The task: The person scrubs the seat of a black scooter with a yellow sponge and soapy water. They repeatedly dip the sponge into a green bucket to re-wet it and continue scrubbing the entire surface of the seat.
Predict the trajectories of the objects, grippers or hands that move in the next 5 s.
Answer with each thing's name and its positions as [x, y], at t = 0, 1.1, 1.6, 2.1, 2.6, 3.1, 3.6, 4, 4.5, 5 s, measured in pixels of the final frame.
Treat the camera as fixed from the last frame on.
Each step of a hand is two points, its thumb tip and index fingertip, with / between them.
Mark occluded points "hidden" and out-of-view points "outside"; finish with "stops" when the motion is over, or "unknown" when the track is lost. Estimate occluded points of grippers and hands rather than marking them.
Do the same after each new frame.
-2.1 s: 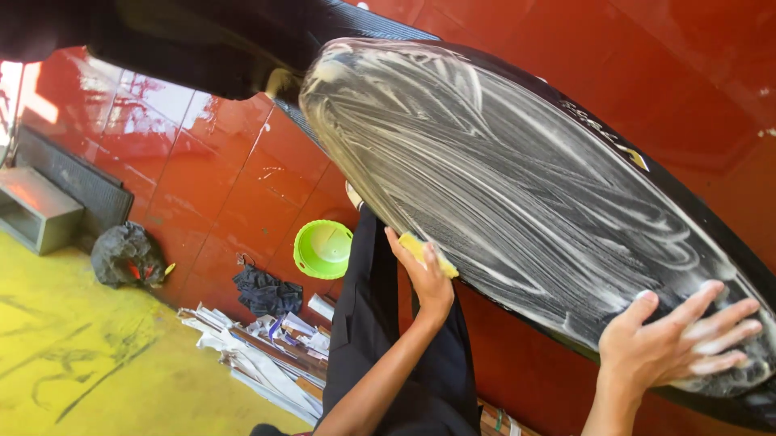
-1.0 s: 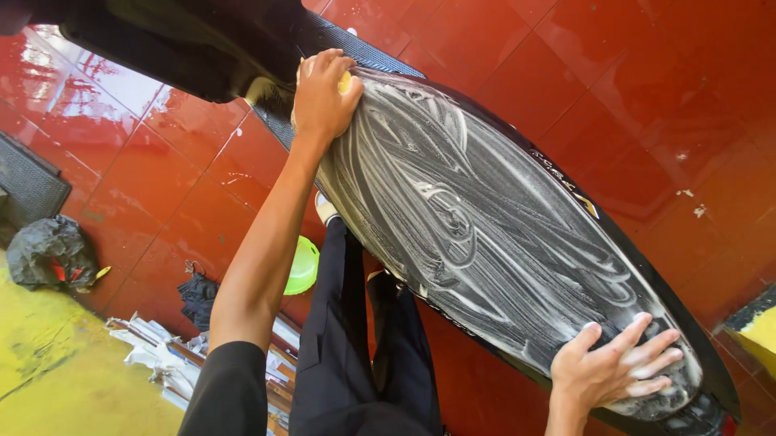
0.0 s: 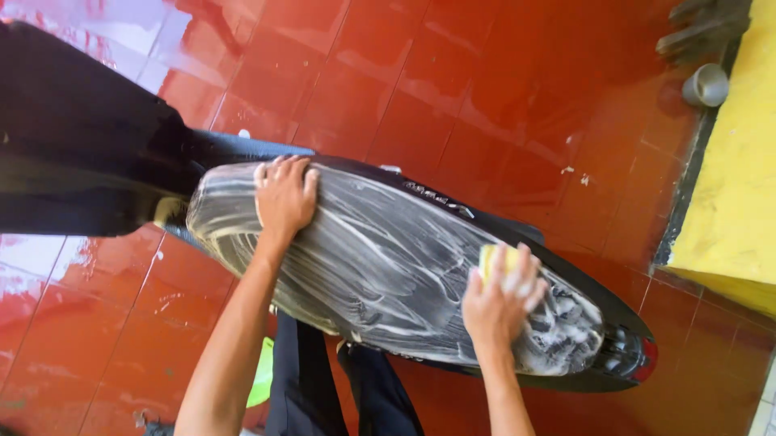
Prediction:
yellow and green sponge: [500, 264] [576, 300] [434, 229] [592, 336] [585, 367] [546, 340] [458, 282] [452, 274] [208, 368] [256, 355]
left hand: [317, 171]/[309, 160] [352, 176]/[342, 174] [339, 170]/[331, 169] [328, 165]/[328, 166] [429, 257]/[422, 215] [415, 232]/[415, 196] [388, 216]/[384, 195] [294, 393]/[278, 368] [258, 433]/[242, 426] [262, 372]/[247, 369]
right hand: [477, 268]/[500, 242] [568, 305]/[579, 288] [421, 245]/[408, 223] [574, 357]/[586, 324] [558, 363]/[589, 352] [517, 327]/[524, 304] [438, 283]/[438, 257] [443, 277]/[440, 267] [212, 380]/[198, 375] [262, 353]/[253, 347]

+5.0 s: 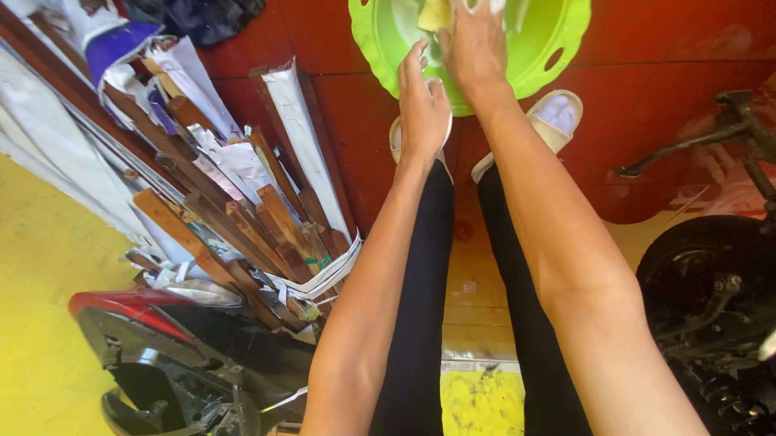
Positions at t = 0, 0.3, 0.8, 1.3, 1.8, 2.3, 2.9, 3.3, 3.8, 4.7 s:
yellow and green sponge: [436, 16] [438, 30] [610, 170] outside outside outside outside outside outside outside
left hand: [434, 86]/[425, 41] [434, 116]/[429, 71] [516, 188]/[527, 147] outside outside outside outside outside outside outside
right hand: [447, 34]/outside [470, 35]/[459, 2] [571, 181]/[618, 174] outside outside outside outside outside outside outside

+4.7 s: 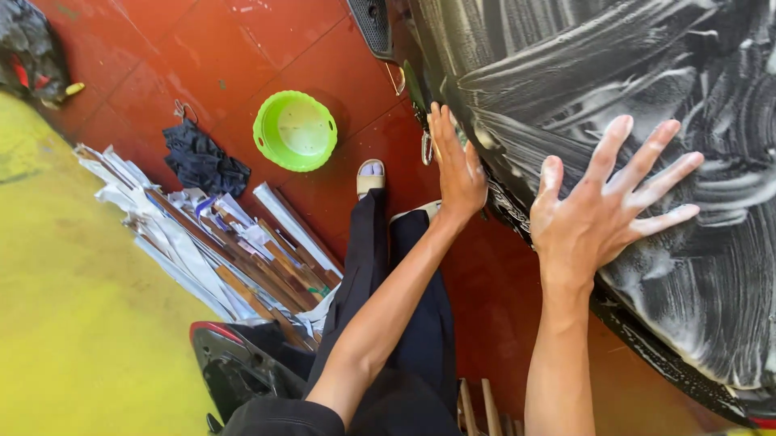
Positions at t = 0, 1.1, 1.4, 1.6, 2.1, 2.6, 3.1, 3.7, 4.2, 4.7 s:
yellow and green sponge: [458, 136] outside outside outside outside [403, 79] [441, 135] outside [746, 420] outside
left hand: [471, 141]/[447, 110] outside outside outside outside [409, 81]/[400, 59] [449, 96]/[447, 91] [558, 341]/[559, 321] outside outside
right hand: [548, 155]/[621, 116] [520, 136]/[596, 106] [514, 137]/[593, 107] [520, 137]/[597, 107] [517, 122]/[596, 94] [525, 137]/[601, 94] [558, 132]/[563, 124] outside [761, 405]/[768, 429] outside

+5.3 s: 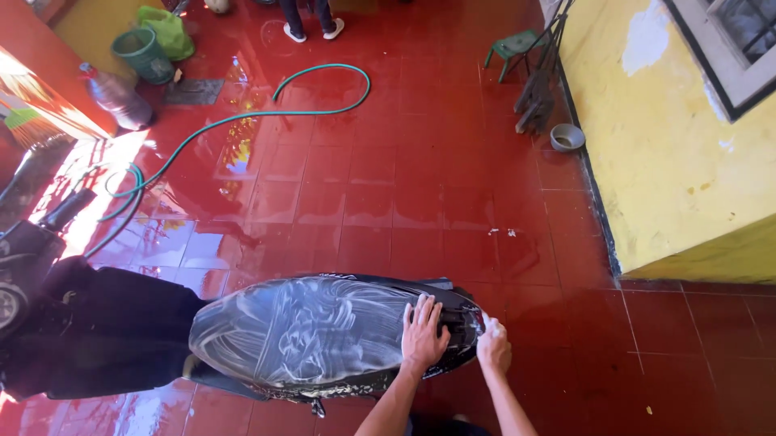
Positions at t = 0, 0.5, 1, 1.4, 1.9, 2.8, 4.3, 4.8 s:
yellow and green sponge: [489, 323] [463, 296] [456, 297] [435, 276] [434, 289] [440, 293] [381, 283] [417, 282]
left hand: [445, 328]/[438, 303] [429, 315]/[411, 294] [428, 310]/[409, 298] [428, 303]/[403, 300] [428, 301]/[405, 295] [430, 301]/[400, 296] [412, 296]/[384, 306] [412, 294]/[385, 307]
right hand: [493, 321]/[493, 325] [453, 298]/[461, 298] [458, 297]/[460, 300] [432, 283]/[424, 272] [433, 298]/[423, 282] [443, 302]/[426, 288] [379, 289]/[376, 279] [421, 284]/[417, 282]

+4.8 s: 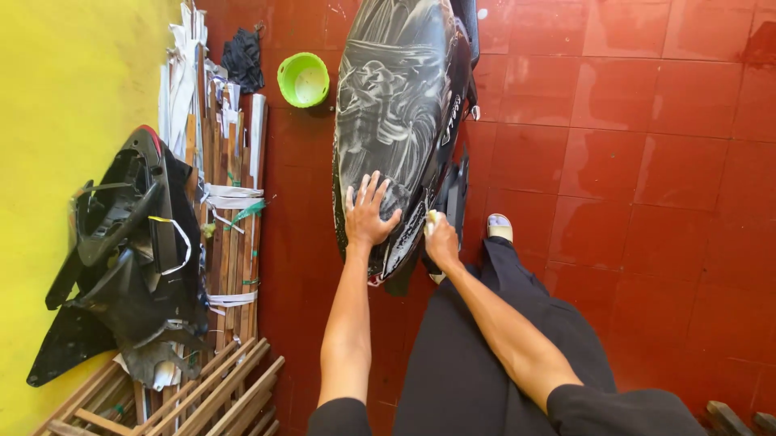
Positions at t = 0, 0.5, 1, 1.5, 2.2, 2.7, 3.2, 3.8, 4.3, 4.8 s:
yellow and green sponge: [432, 220] [433, 178] [451, 129] [466, 78] [477, 94] [467, 87] [453, 126] [447, 136] [474, 94] [466, 127]
left hand: [400, 212]/[388, 180] [394, 199]/[379, 178] [388, 146]/[365, 130] [384, 120]/[359, 107] [387, 105]/[367, 95] stops
right hand: [427, 224]/[433, 220] [424, 181]/[438, 165] [442, 128]/[454, 109] [457, 76]/[458, 58] [475, 109]/[480, 69] [451, 84]/[479, 59] [442, 135]/[452, 108] [443, 147]/[443, 123] [464, 94]/[473, 88] [459, 131]/[462, 121]

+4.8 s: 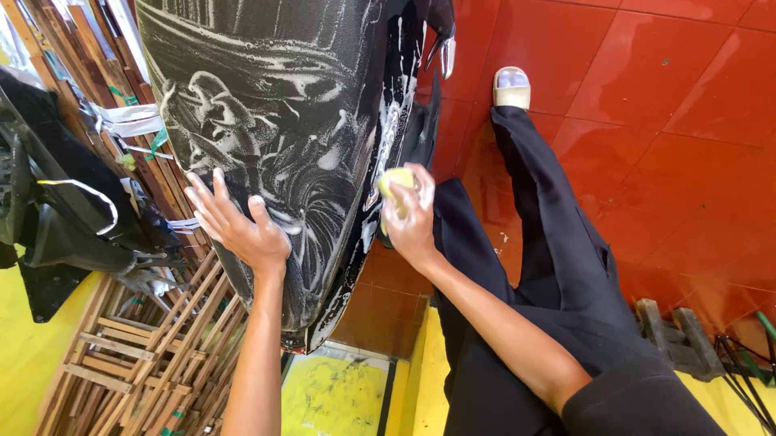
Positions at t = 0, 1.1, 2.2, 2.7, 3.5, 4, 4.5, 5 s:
yellow and green sponge: [396, 190] [395, 179] [422, 39] [419, 113] [408, 83] [376, 239] [384, 226] [385, 185]
right hand: [387, 194]/[389, 184] [389, 189]/[381, 186] [414, 48]/[410, 24] [412, 121]/[426, 90] [402, 93]/[408, 52] [351, 250]/[349, 223] [365, 236]/[360, 229] [377, 186]/[378, 191]

